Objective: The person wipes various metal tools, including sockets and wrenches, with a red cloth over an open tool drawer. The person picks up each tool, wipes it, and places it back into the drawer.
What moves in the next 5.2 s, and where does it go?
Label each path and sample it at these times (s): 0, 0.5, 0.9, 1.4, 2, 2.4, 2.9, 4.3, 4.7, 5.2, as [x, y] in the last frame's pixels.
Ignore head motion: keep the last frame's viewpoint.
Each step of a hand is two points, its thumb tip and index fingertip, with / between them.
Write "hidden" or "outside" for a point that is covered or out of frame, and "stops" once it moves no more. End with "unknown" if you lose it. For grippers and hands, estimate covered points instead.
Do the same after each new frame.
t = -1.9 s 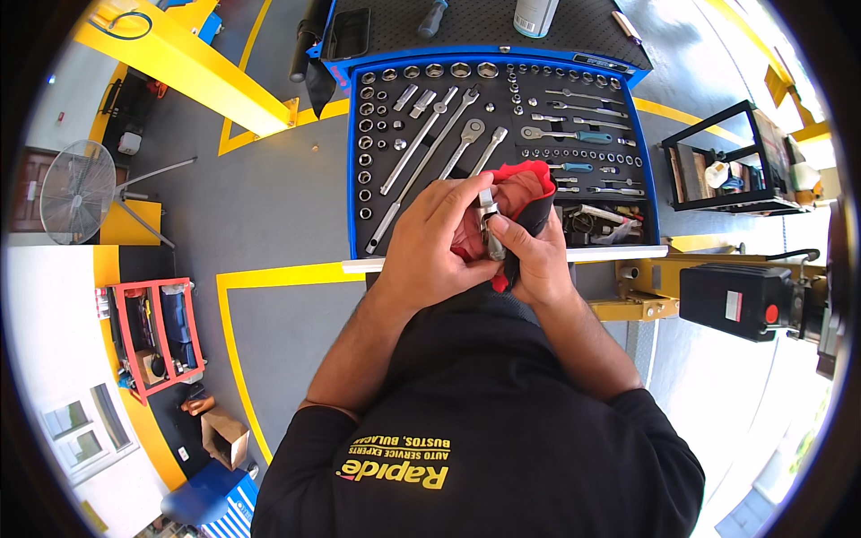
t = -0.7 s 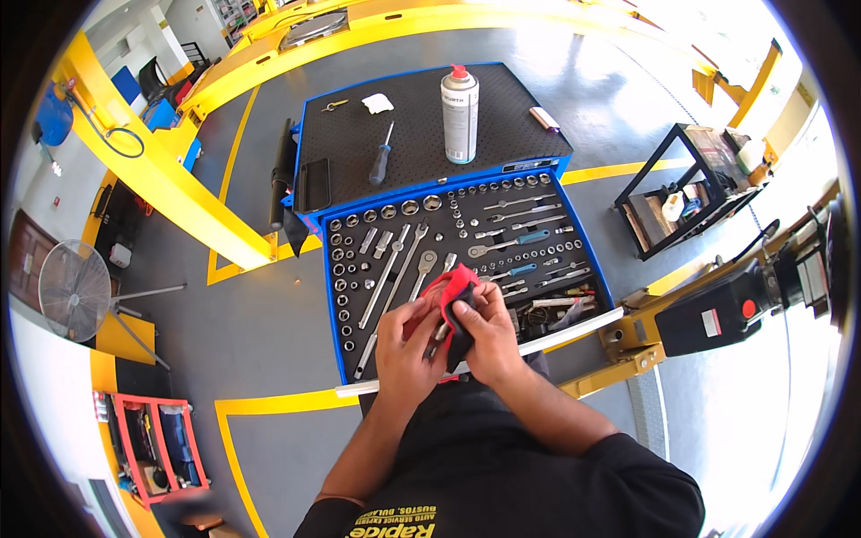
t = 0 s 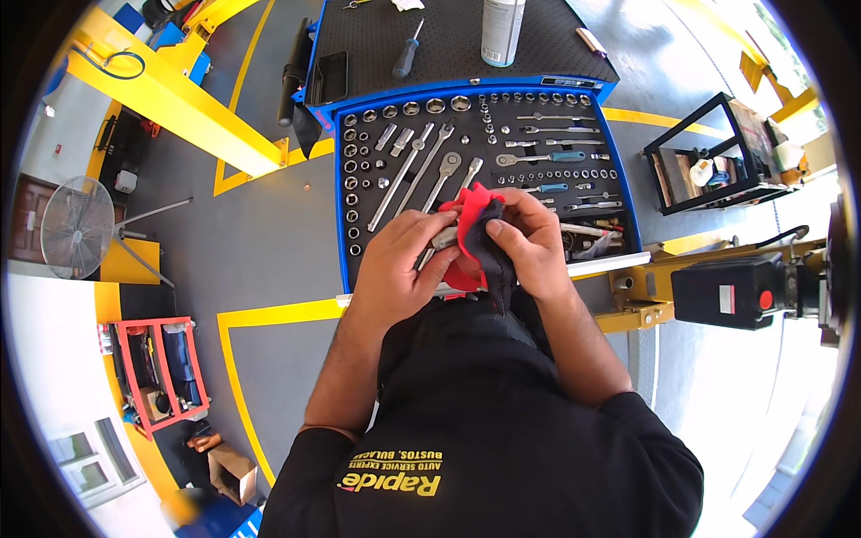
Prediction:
red and black cloth: [479, 239] [484, 254] [490, 250] [486, 225] [474, 220] [471, 211] [481, 219] [547, 190] stops
chrome universal joint: [447, 237] [453, 248] [448, 236] [449, 244] [453, 235] [452, 236] [469, 232] [489, 237] [488, 242] [486, 244]
left hand: [456, 247]/[458, 213] [461, 259]/[460, 227] [441, 256]/[441, 225] [433, 267]/[438, 225] [426, 233]/[456, 249] [456, 243]/[469, 238] [453, 253]/[467, 235] [478, 247]/[466, 258] [480, 260]/[464, 254] [468, 268]/[463, 252]
right hand: [488, 225]/[481, 198] [492, 226]/[483, 212] [512, 220]/[498, 197] [521, 201]/[506, 183] [491, 223]/[482, 201] [470, 239]/[482, 193] [519, 225]/[495, 185] [559, 184]/[560, 176] stops

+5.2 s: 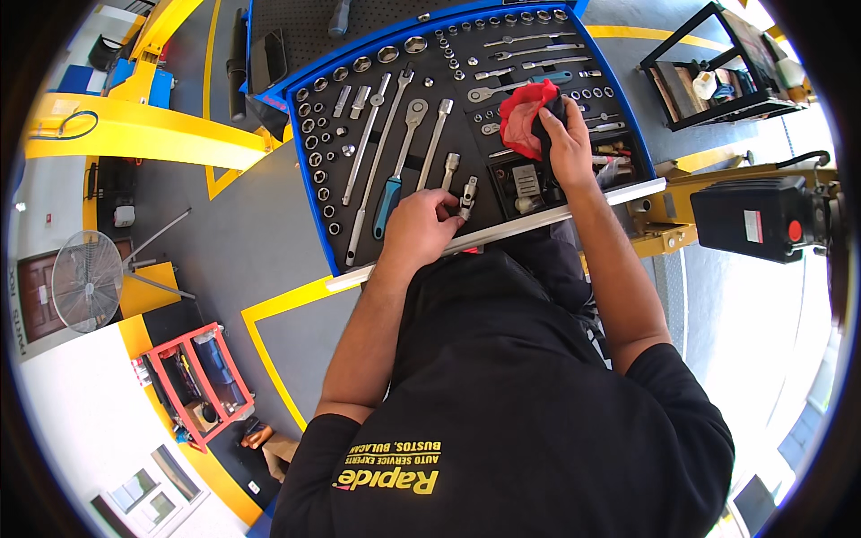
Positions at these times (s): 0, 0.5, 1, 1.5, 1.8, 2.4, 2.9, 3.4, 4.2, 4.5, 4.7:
red and black cloth: [530, 118] [529, 120] [528, 120] [529, 119] [505, 145] [439, 228] [374, 61] [401, 98] [396, 155] [398, 160] [397, 162]
left hand: [459, 222]/[452, 205] [458, 215]/[452, 206] [472, 211]/[457, 209] [471, 208]/[456, 207] [470, 194]/[462, 185] [429, 226]/[452, 208] [375, 88]/[370, 73] [393, 119]/[387, 96] [406, 176]/[392, 164] [401, 181]/[388, 169] [399, 182]/[386, 170]
right hand: [543, 110]/[541, 101] [542, 111]/[541, 101] [541, 111]/[540, 102] [547, 112]/[542, 101] [533, 140]/[518, 127] [445, 220]/[436, 192] [509, 186]/[507, 159] [509, 186]/[511, 159] [510, 188]/[508, 174] [514, 180]/[514, 165] [509, 187]/[508, 168]

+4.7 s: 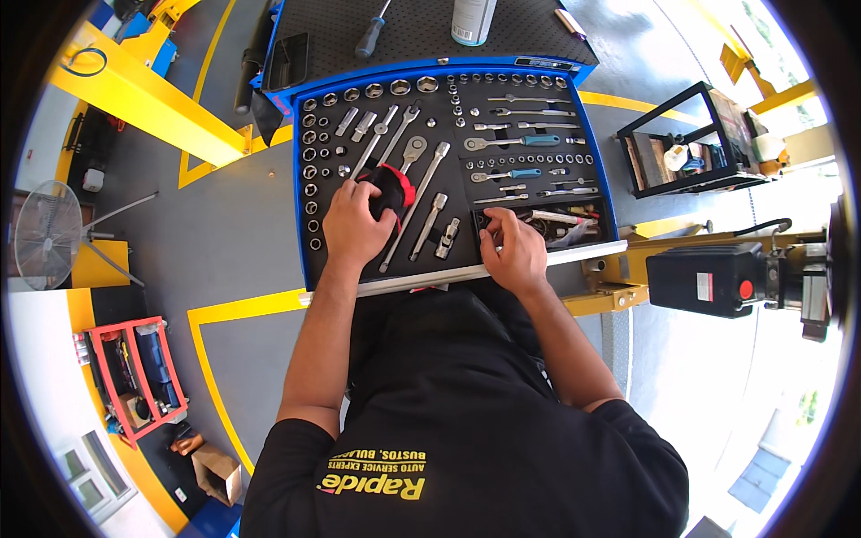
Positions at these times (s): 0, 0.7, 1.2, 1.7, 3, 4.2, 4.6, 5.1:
red and black cloth: [387, 191] [391, 194] [399, 200] [405, 204] [413, 199] [438, 135] [414, 135] [428, 143]
small chrome socket: [460, 122] [460, 122] [460, 122] [460, 122] [462, 121] hidden [432, 115] hidden
left hand: [386, 210]/[376, 196] [390, 211]/[377, 193] [401, 183]/[394, 179] [408, 185]/[397, 179] [415, 192]/[401, 182] [418, 124]/[427, 113] [372, 116]/[408, 106] [412, 121]/[421, 119]
right hand: [487, 233]/[491, 215] [488, 230]/[487, 220] [483, 234]/[486, 223] [480, 235]/[483, 226] [462, 131]/[465, 122] [471, 111]/[474, 110] [443, 118]/[436, 116] [437, 123]/[434, 113]

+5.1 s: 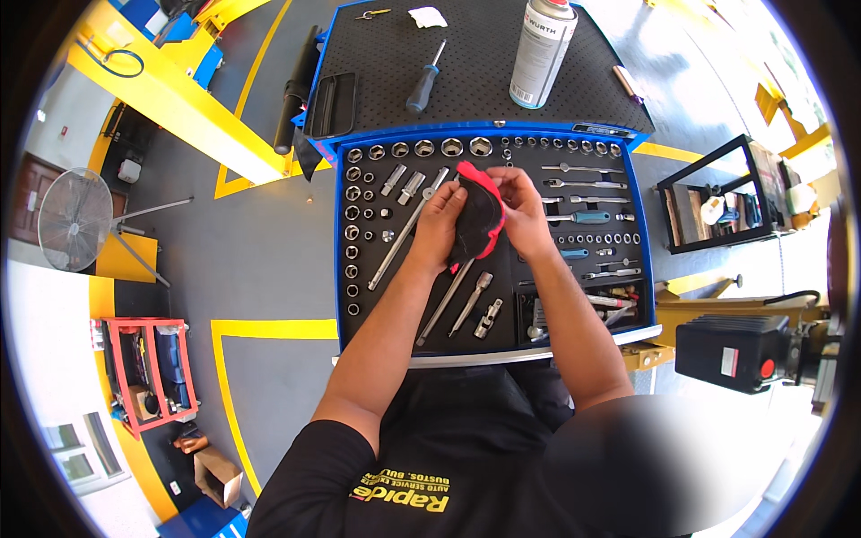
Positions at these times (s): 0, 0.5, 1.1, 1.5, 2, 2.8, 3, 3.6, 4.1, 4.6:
red and black cloth: [478, 215] [478, 216] [489, 228] [478, 215] [469, 218] stops
left hand: [462, 190]/[472, 188] [464, 191]/[462, 195] [479, 205]/[477, 197] [463, 196]/[468, 200] [456, 196]/[463, 197] [451, 191]/[464, 199] [456, 196]/[467, 202] [465, 199]/[472, 203] [459, 196]/[468, 200] [458, 202]/[466, 196]
right hand: [488, 194]/[486, 183] [481, 202]/[477, 191] [481, 207]/[484, 194] [476, 211]/[478, 196] [477, 211]/[479, 194] [483, 205]/[474, 193] [477, 205]/[475, 195] [479, 205]/[481, 195] [479, 209]/[480, 196] [483, 198]/[481, 192]

